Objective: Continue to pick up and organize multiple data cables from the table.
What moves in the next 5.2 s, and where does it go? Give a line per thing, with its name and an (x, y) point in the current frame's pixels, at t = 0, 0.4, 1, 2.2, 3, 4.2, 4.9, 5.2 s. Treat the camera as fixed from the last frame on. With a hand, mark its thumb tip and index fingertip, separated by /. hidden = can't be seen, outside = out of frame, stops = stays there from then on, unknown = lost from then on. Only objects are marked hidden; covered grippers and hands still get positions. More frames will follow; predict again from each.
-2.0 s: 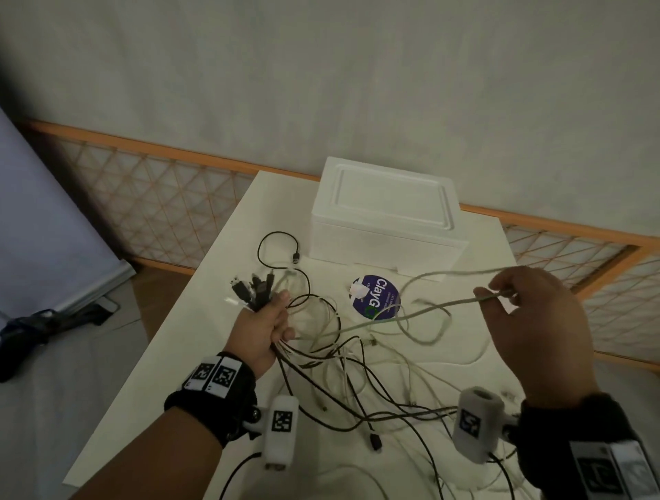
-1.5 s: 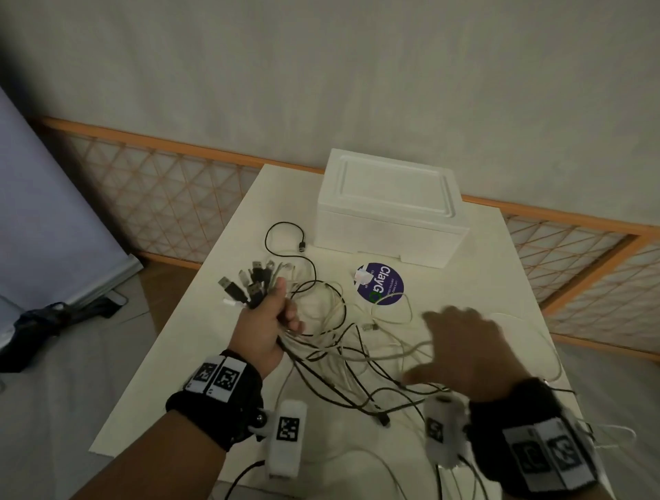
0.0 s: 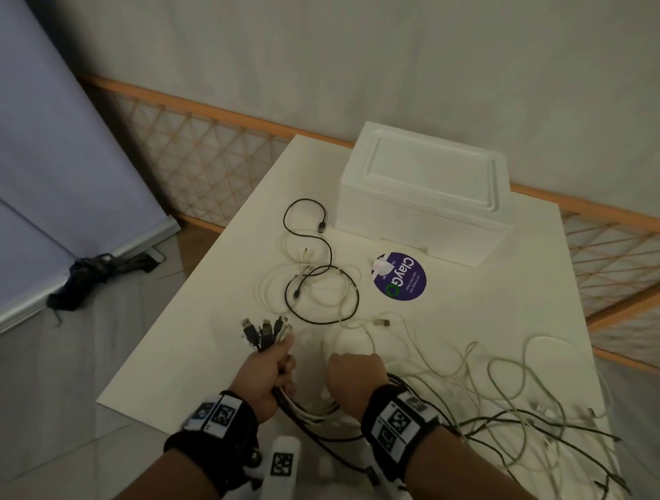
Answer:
bundle of black and white cables: (309, 412) (327, 367) (334, 353) (316, 354) (305, 361) (277, 326) (277, 312) (279, 314)
thin black cable: (325, 266) (325, 266) (325, 266) (325, 266) (325, 266) (229, 235) (257, 263) (256, 254)
white cable: (353, 327) (345, 312) (352, 267) (345, 343) hidden hidden hidden hidden
left hand: (293, 333)/(283, 355) (330, 310)/(340, 305) (326, 281)/(328, 305) (279, 273)/(285, 292) (217, 293)/(230, 305) (263, 262)/(275, 266) (237, 246)/(241, 247) (247, 245)/(251, 244)
right hand: (335, 372)/(338, 364) (354, 334)/(366, 338) (329, 324)/(336, 294) (398, 322)/(411, 302) (373, 395)/(383, 386) (306, 318)/(305, 318) (388, 345)/(419, 363) (422, 330)/(425, 309)

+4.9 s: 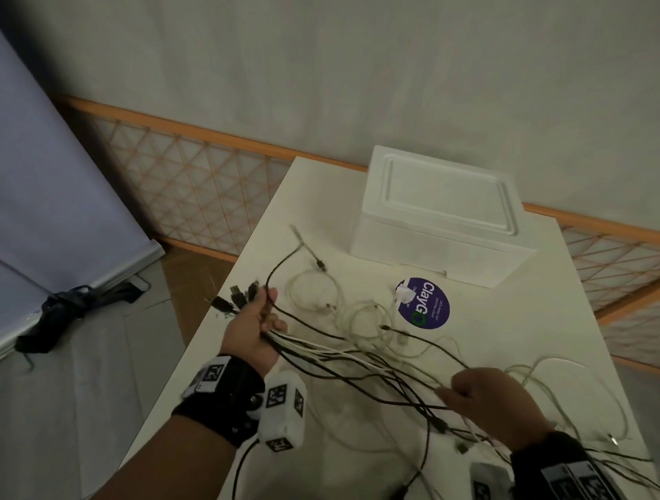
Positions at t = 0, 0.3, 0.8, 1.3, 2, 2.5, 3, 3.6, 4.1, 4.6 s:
bundle of black and white cables: (315, 359) (321, 364) (319, 367) (324, 360) (330, 370) (305, 389) (344, 398) (338, 400) (325, 400) (340, 393)
thin black cable: (345, 338) (391, 355) (358, 372) (372, 358) (437, 360) (464, 413) (576, 422) (453, 355) (539, 352) outside
left hand: (264, 288)/(270, 290) (278, 288)/(287, 289) (301, 291)/(312, 297) (291, 277)/(298, 283) (303, 291)/(304, 298) (254, 302)/(240, 316) (372, 347)/(371, 344) (294, 311)/(277, 325) (285, 316)/(293, 328) (348, 308)/(336, 350)
right hand: (435, 386)/(473, 405) (468, 367)/(466, 343) (363, 347)/(358, 336) (369, 361)/(370, 365) (432, 345)/(427, 350) (470, 363)/(483, 373) (380, 378)/(372, 372) (495, 335)/(501, 337) (557, 342)/(568, 349) (345, 411)/(341, 376)

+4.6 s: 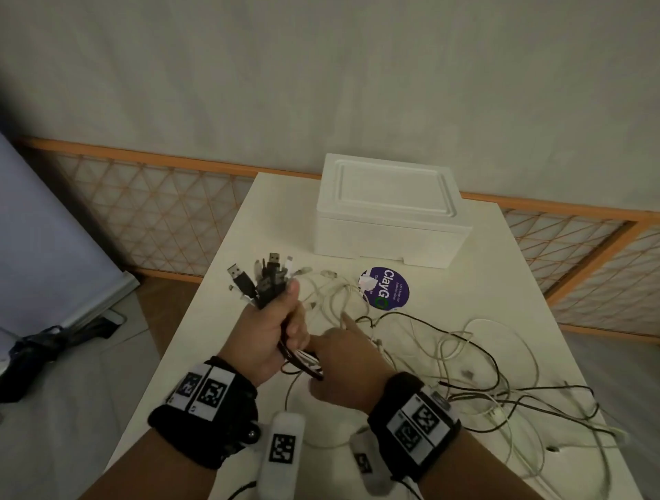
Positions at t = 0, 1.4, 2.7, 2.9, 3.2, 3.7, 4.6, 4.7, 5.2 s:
bundle of black and white cables: (301, 359) (316, 365) (314, 365) (308, 354) (316, 351) (300, 347) (307, 368) (309, 376) (285, 382)
white cable: (318, 289) (318, 289) (319, 313) (314, 322) (308, 311) (301, 330) (330, 324) (342, 332) (344, 307)
left hand: (297, 280)/(288, 315) (231, 302)/(222, 321) (279, 303)/(286, 303) (248, 292)/(255, 290) (264, 281)/(272, 285) (261, 279)/(260, 290) (329, 316)/(335, 321) (324, 339)/(327, 336) (213, 314)/(202, 325)
right hand: (311, 380)/(306, 351) (429, 397)/(422, 388) (359, 365)/(382, 366) (416, 359)/(451, 366) (387, 333)/(399, 329) (342, 341)/(333, 343) (319, 343)/(332, 346) (330, 341)/(337, 337) (462, 302)/(461, 300)

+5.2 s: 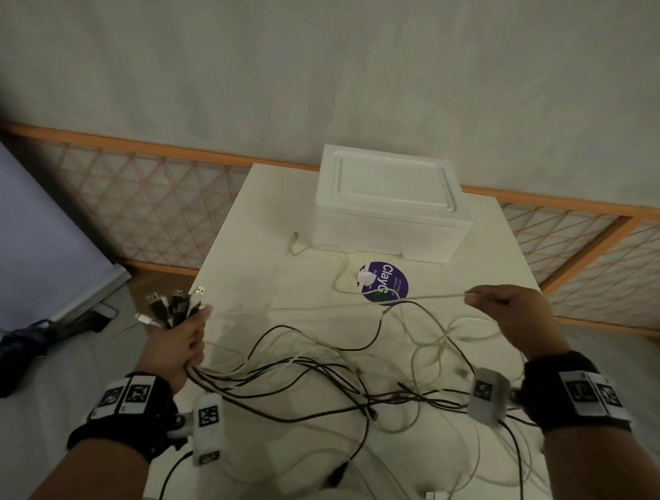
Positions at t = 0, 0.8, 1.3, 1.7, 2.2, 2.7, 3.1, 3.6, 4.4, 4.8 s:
bundle of black and white cables: (284, 379) (299, 350) (287, 324) (297, 344) (305, 349) (305, 342) (291, 337) (314, 351) (311, 352) (313, 359)
white cable: (345, 305) (302, 276) hidden hidden hidden hidden hidden hidden hidden hidden
white cable: (343, 266) (343, 266) (343, 266) (343, 266) (328, 258) (306, 314) (330, 312) (321, 298) (335, 298) (320, 304)
left hand: (209, 311)/(198, 323) (264, 277)/(269, 301) (188, 253)/(197, 288) (258, 302)/(242, 315) (273, 298)/(284, 305) (256, 281)/(263, 287) (218, 276)/(223, 285) (319, 301)/(321, 302) (282, 291)/(287, 298) (293, 306)/(282, 318)
right hand: (465, 299)/(465, 297) (336, 318)/(350, 257) (354, 336)/(348, 328) (345, 335)/(344, 313) (335, 292)/(338, 300) (355, 387)/(353, 384) (413, 358)/(433, 373) (319, 312)/(337, 310) (375, 308)/(377, 312) (335, 302)/(361, 296)

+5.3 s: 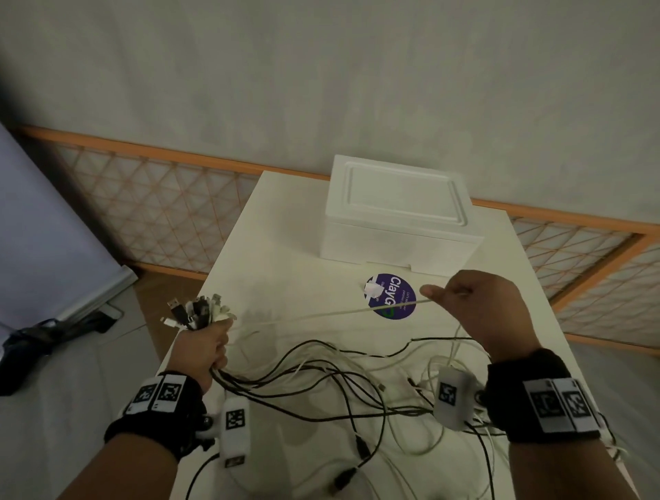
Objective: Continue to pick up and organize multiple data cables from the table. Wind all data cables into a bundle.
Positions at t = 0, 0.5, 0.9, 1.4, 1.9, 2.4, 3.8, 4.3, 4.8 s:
bundle of black and white cables: (294, 383) (330, 371) (338, 372) (359, 321) (350, 313) (331, 343) (350, 304) (361, 301) (359, 296)
white cable: (340, 313) (352, 318) (399, 318) hidden hidden hidden hidden hidden hidden
left hand: (229, 321)/(219, 330) (343, 316)/(343, 312) (306, 303)/(301, 317) (364, 268)/(367, 293) (279, 228)/(283, 266) (264, 300)/(276, 311) (356, 320)/(347, 319) (360, 316)/(354, 317) (354, 310)/(353, 311)
right hand: (423, 287)/(450, 304) (345, 326)/(356, 328) (447, 299)/(485, 325) (345, 345)/(346, 284) (388, 334)/(391, 329) (386, 339)/(386, 333) (366, 334)/(356, 326) (368, 318)/(369, 303) (376, 313)/(371, 315)

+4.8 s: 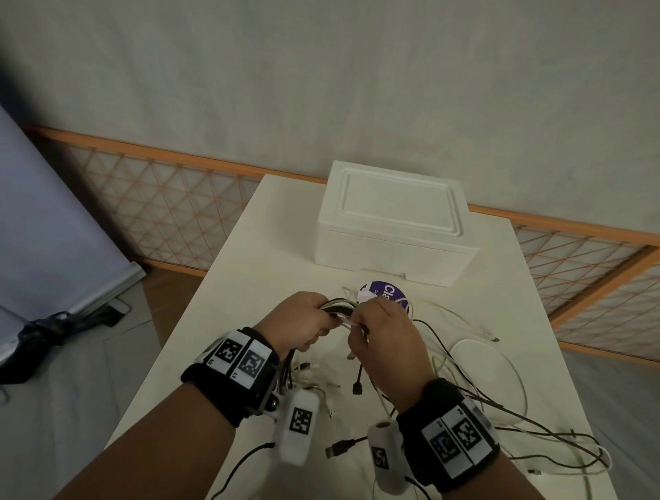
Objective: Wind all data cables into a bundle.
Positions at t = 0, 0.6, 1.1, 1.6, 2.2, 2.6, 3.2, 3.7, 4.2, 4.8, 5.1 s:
bundle of black and white cables: (340, 308) (334, 304) (338, 306) (334, 318) (341, 316) (342, 319) (333, 309) (315, 315) (325, 306) (356, 324) (356, 323)
left hand: (336, 322)/(333, 324) (334, 316)/(326, 319) (340, 315)/(328, 318) (327, 325)/(323, 329) (325, 308)/(315, 315) (323, 312)/(322, 319) (322, 310)/(313, 319) (288, 298)/(276, 309) (302, 298)/(300, 303) (347, 384)/(362, 284) (349, 316)/(348, 307)
right hand: (356, 326)/(352, 328) (340, 317)/(340, 314) (356, 322)/(355, 327) (336, 348)/(349, 364) (420, 299)/(446, 324) (410, 306)/(417, 323) (342, 327)/(358, 323) (449, 318)/(464, 308) (336, 337)/(327, 317) (352, 322)/(355, 310) (349, 327)/(349, 313)

